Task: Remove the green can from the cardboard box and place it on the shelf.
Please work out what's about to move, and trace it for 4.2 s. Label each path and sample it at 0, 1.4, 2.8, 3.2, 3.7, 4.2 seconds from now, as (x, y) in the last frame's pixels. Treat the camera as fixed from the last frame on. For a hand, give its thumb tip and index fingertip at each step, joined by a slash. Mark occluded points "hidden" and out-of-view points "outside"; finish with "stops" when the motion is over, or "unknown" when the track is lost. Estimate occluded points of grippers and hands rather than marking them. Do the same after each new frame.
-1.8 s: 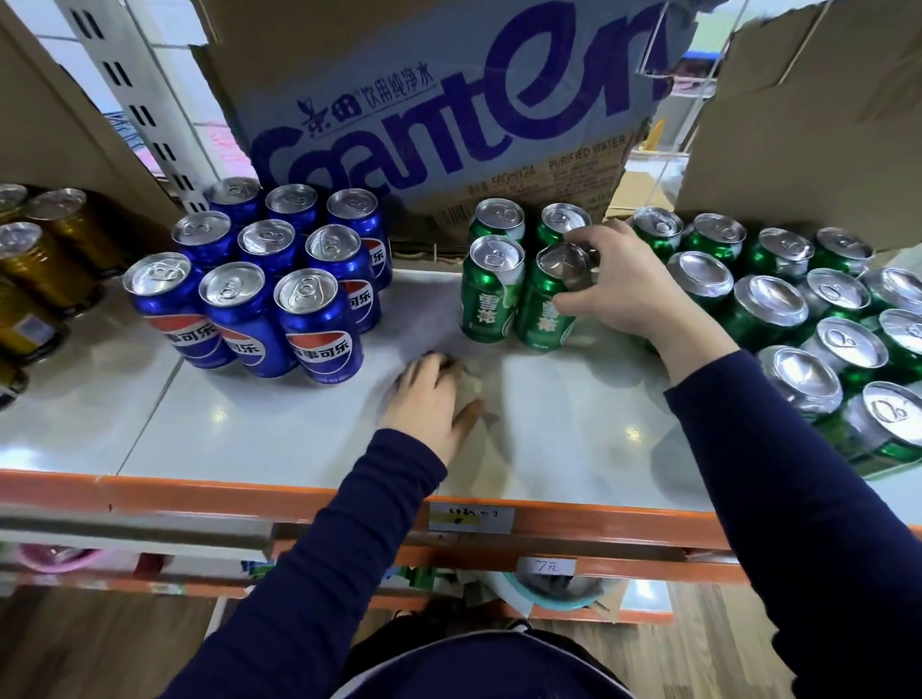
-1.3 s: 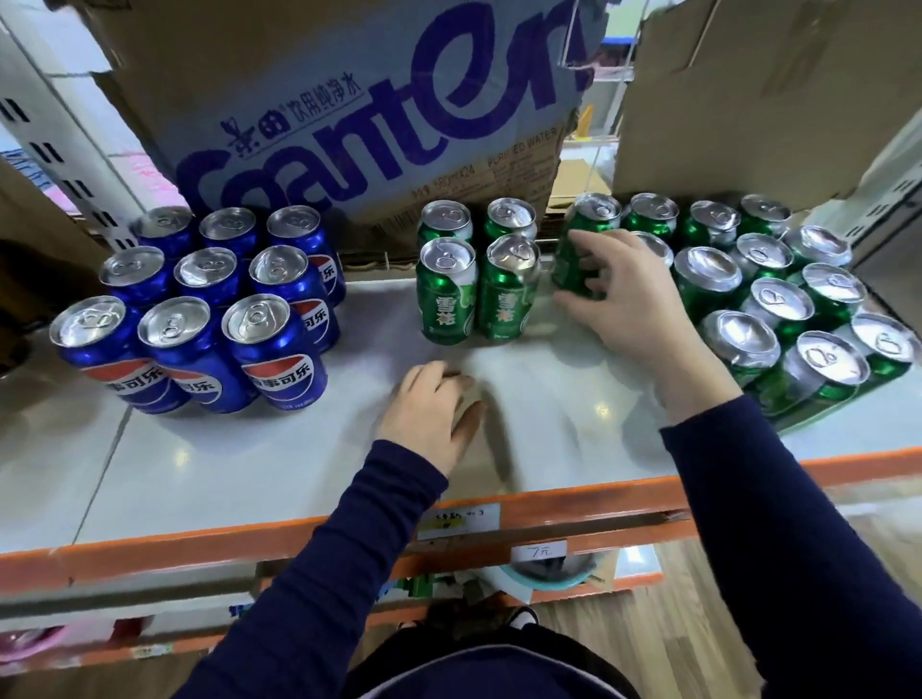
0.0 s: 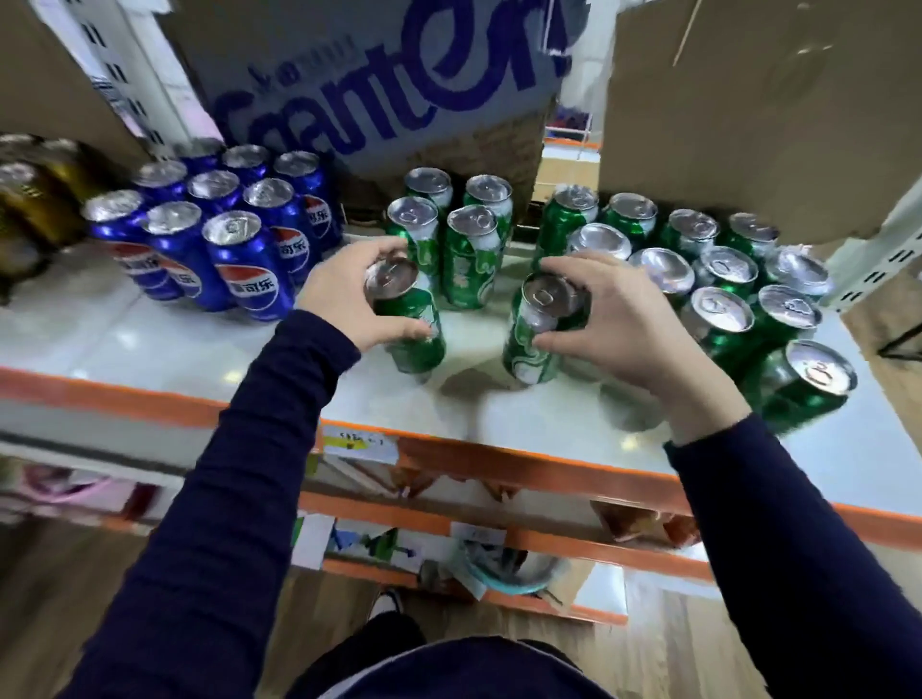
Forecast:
green Sprite can: (408, 317) (395, 282) (413, 282) stops
green Sprite can: (539, 330) (459, 300) hidden (468, 287) stops
green Sprite can: (565, 225) (565, 225) (565, 225) (563, 234) (543, 230) (532, 228)
green Sprite can: (595, 248) (595, 248) (579, 275) (575, 335) (552, 352) (543, 299)
left hand: (433, 332)/(405, 249) (410, 309)/(387, 263) (516, 260)/(524, 255) (596, 206)/(572, 171) (567, 228)/(541, 195) (557, 218)/(535, 189)
right hand: (536, 343)/(543, 261) (449, 304)/(495, 255) (565, 280)/(585, 218) (567, 363)/(594, 295) (534, 375)/(556, 308) (541, 316)/(550, 239)

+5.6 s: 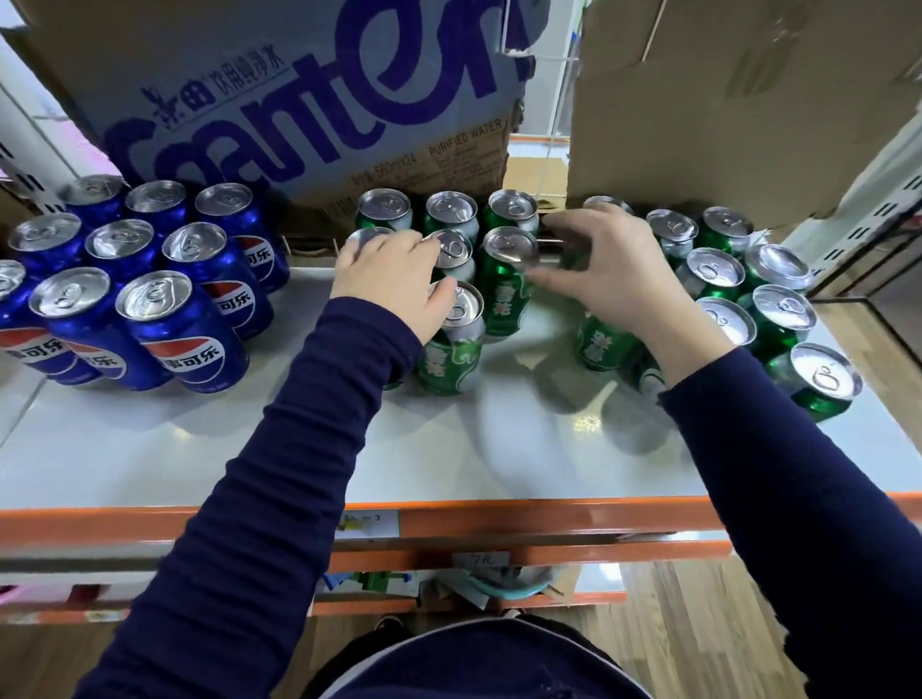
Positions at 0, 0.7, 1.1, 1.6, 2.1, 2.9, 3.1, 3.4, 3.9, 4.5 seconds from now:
green Sprite can: (602, 340) (616, 335) (546, 414) (520, 445) (441, 450) (460, 440) (460, 440) (460, 440) (439, 434) (365, 396)
green Sprite can: (713, 331) (707, 350) (639, 371) (608, 375) (548, 368) (518, 333) (518, 331) (517, 332) (514, 328) (519, 323)
left hand: (445, 271)/(434, 240) (628, 360)/(615, 286) (576, 451)/(569, 372) (518, 491)/(489, 411) (437, 462)/(481, 394) (504, 471)/(459, 381) (506, 474)/(461, 381) (506, 478)/(457, 385) (477, 456)/(426, 373) (399, 408)/(349, 331)
right hand: (526, 277)/(546, 220) (692, 369)/(701, 301) (629, 411)/(670, 348) (606, 411)/(635, 350) (527, 372)/(525, 294) (521, 342)/(527, 273) (521, 340)/(529, 270) (514, 343)/(531, 272) (475, 361)/(538, 275) (519, 431)/(529, 422)

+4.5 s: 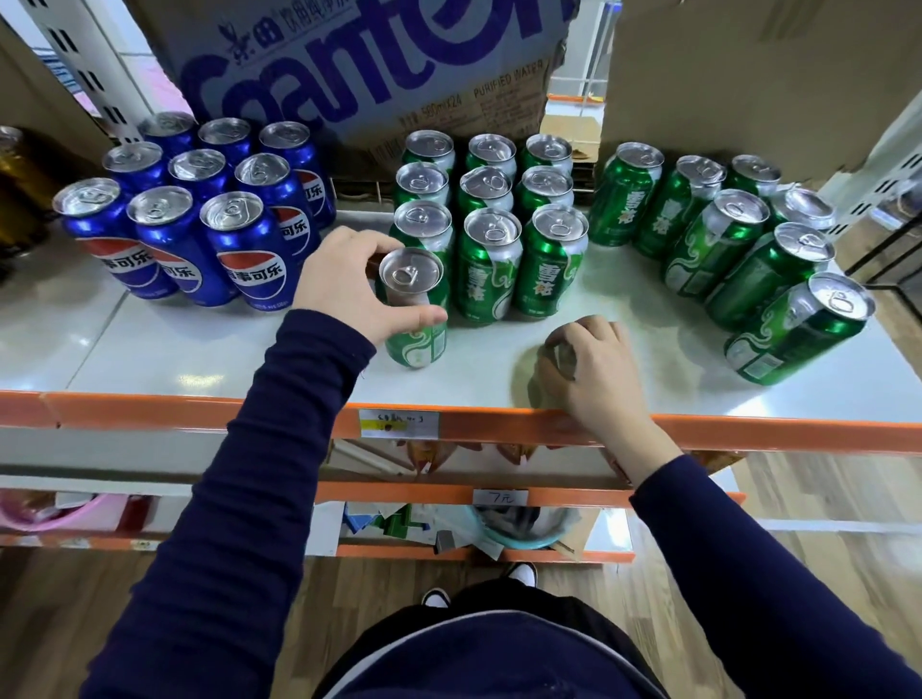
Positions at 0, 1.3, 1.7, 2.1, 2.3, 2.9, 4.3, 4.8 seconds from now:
green Sprite can: (715, 242) (715, 242) (715, 242) (719, 241) (717, 250) (619, 323) (490, 317) (487, 316)
green Sprite can: (797, 327) (797, 327) (797, 327) (814, 335) (801, 335) (691, 312) (582, 331) (582, 332)
left hand: (446, 313)/(402, 246) (500, 278)/(472, 235) (712, 284)/(705, 249) (755, 232)/(718, 189) (752, 252)/(707, 205) (670, 303)/(572, 281) (518, 320)/(503, 254) (514, 314)/(504, 242)
right hand: (546, 357)/(556, 350) (594, 342)/(593, 324) (789, 312)/(830, 270) (814, 332)/(822, 285) (798, 337)/(805, 284) (690, 309)/(680, 269) (584, 327)/(579, 276) (575, 329)/(594, 276)

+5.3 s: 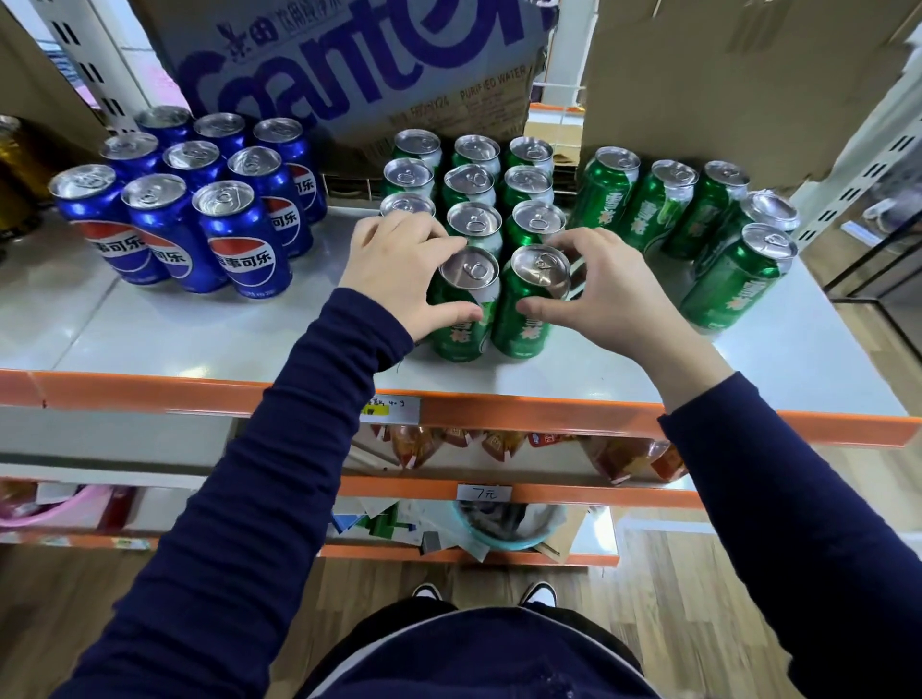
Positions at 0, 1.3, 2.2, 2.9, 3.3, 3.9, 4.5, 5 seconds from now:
green Sprite can: (465, 304) (476, 321) stops
green Sprite can: (530, 301) (555, 286) stops
green Sprite can: (604, 189) (604, 189) (577, 188) (580, 160) stops
green Sprite can: (658, 205) (667, 203) (665, 215) (600, 205) (599, 201) (641, 179) stops
green Sprite can: (707, 208) (707, 208) (707, 208) (707, 208) (707, 208) (707, 208) (692, 212) (603, 252)
green Sprite can: (738, 277) (738, 277) (738, 277) (738, 277) (738, 277) (739, 275) (767, 279) (695, 282)
left hand: (485, 310)/(459, 242) (635, 173)/(624, 149) (602, 184)/(571, 144) (533, 182)/(513, 160) (526, 196)/(512, 168) (691, 173)/(690, 157) (725, 198)/(697, 170) (657, 244)/(623, 208)
right hand: (519, 302)/(544, 242) (701, 199)/(700, 182) (660, 199)/(667, 181) (592, 206)/(587, 153) (585, 202)/(587, 151) (736, 240)/(756, 225) (788, 261)/(807, 245) (700, 254)/(719, 241)

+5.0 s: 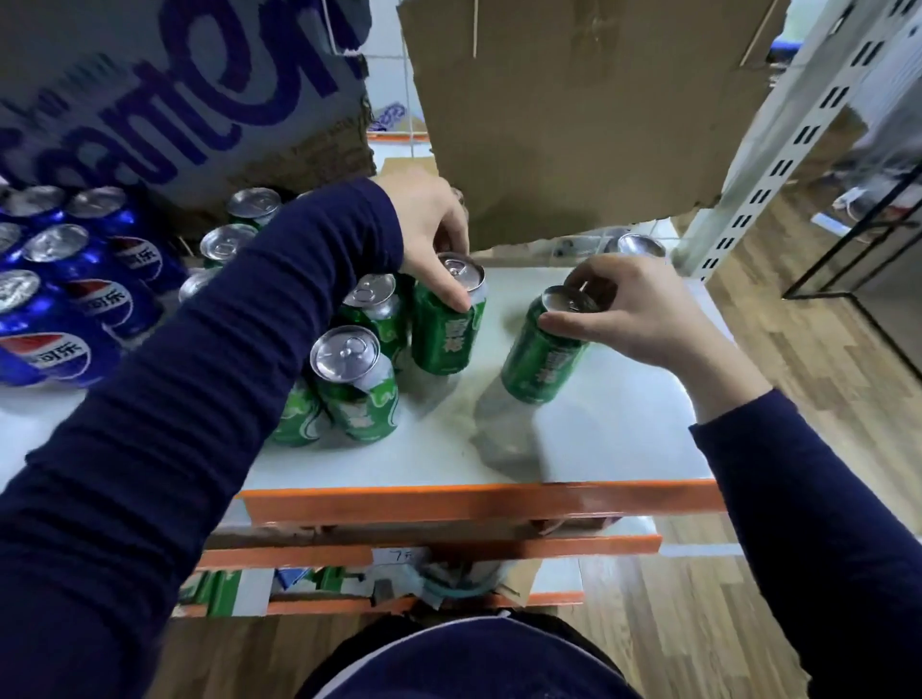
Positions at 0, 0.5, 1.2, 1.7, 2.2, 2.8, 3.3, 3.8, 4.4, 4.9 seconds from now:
green Sprite can: (448, 316) (434, 320) (445, 293) stops
green Sprite can: (549, 344) (512, 353) (421, 376) (437, 382) (437, 382) (437, 382) (437, 382) (437, 382) (437, 382) (426, 374)
green Sprite can: (634, 249) (634, 249) (634, 249) (634, 249) (615, 283) (569, 283) (507, 237) (495, 237) (496, 224) (496, 224)
left hand: (478, 316)/(459, 268) (457, 314)/(432, 276) (376, 297)/(373, 260) (430, 280)/(433, 245) (485, 277)/(477, 250) (483, 277)/(475, 253) (470, 292)/(459, 257) (469, 297)/(456, 259) (399, 338)/(367, 306) (369, 409)/(365, 309)
right hand: (541, 318)/(569, 298) (505, 360)/(515, 305) (401, 382)/(440, 330) (489, 311)/(505, 297) (598, 277)/(620, 241) (548, 289)/(568, 249) (504, 240)/(518, 196) (487, 251)/(516, 202) (446, 326)/(465, 304) (412, 403)/(444, 328)

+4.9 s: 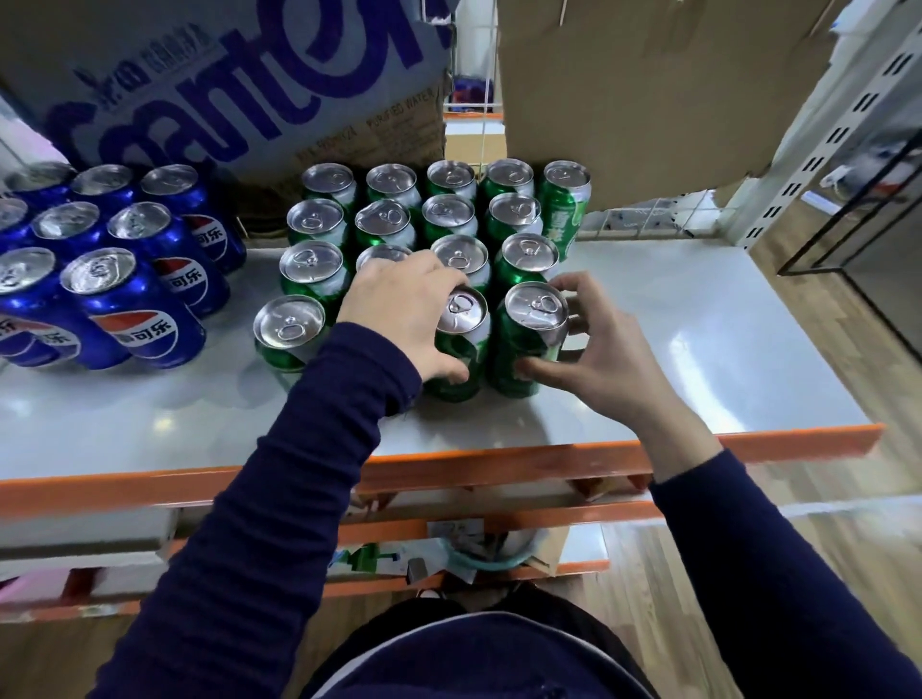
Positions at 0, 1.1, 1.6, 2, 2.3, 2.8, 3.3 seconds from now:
green Sprite can: (292, 337) (306, 356) (304, 354) (303, 344) stops
left hand: (474, 374)/(461, 278) (307, 379)/(295, 291) (306, 378)/(289, 290) (261, 367)/(228, 316) (61, 321)/(51, 295) (64, 312)/(36, 244) (93, 314)/(79, 251)
right hand: (514, 366)/(545, 293) (378, 379)/(377, 285) (378, 375)/(380, 279) (291, 329)/(289, 288) (107, 332)/(103, 265) (74, 280)/(146, 241) (185, 184)/(243, 212)

